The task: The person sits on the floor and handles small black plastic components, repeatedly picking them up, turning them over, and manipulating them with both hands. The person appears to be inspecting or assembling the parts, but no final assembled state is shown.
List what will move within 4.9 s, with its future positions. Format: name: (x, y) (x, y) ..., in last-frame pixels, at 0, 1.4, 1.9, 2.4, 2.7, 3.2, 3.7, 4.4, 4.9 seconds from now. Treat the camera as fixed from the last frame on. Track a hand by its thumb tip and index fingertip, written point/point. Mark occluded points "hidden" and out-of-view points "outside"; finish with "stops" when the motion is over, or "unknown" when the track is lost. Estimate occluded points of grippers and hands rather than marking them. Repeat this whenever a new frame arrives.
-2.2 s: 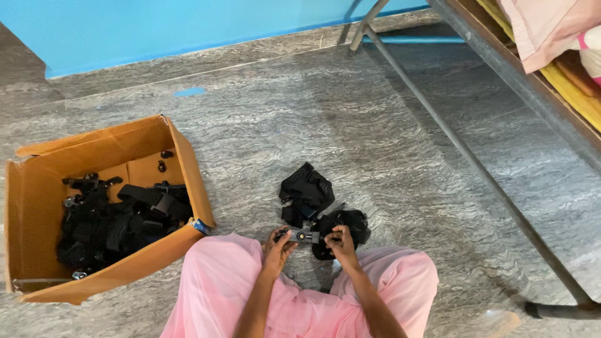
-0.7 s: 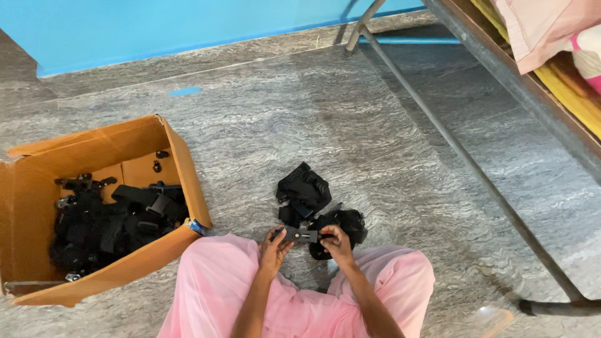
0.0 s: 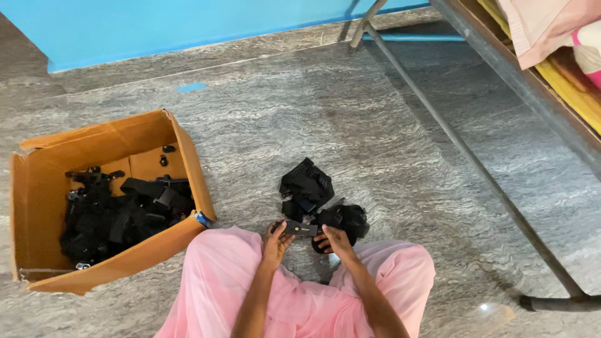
right hand: (324, 226)/(320, 227) (318, 229)/(316, 229) (319, 230)/(324, 222) (323, 227)/(322, 225) (318, 232)/(322, 224) (320, 232)/(322, 224) (321, 230)/(321, 225) (368, 276)/(365, 262) (352, 269)/(351, 256)

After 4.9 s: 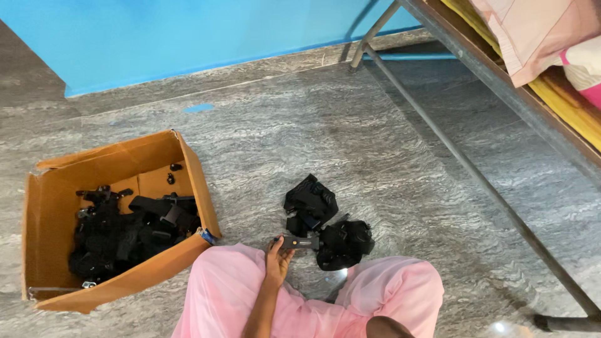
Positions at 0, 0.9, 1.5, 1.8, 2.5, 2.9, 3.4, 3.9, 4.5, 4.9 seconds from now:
right hand: (352, 285)/(352, 271) (323, 239)/(320, 245) (325, 241)/(324, 240) (322, 242)/(322, 238) (326, 240)/(322, 241) (326, 241)/(322, 241) (321, 245)/(321, 243) (323, 244)/(322, 240) (326, 242)/(325, 240) (329, 240)/(329, 239)

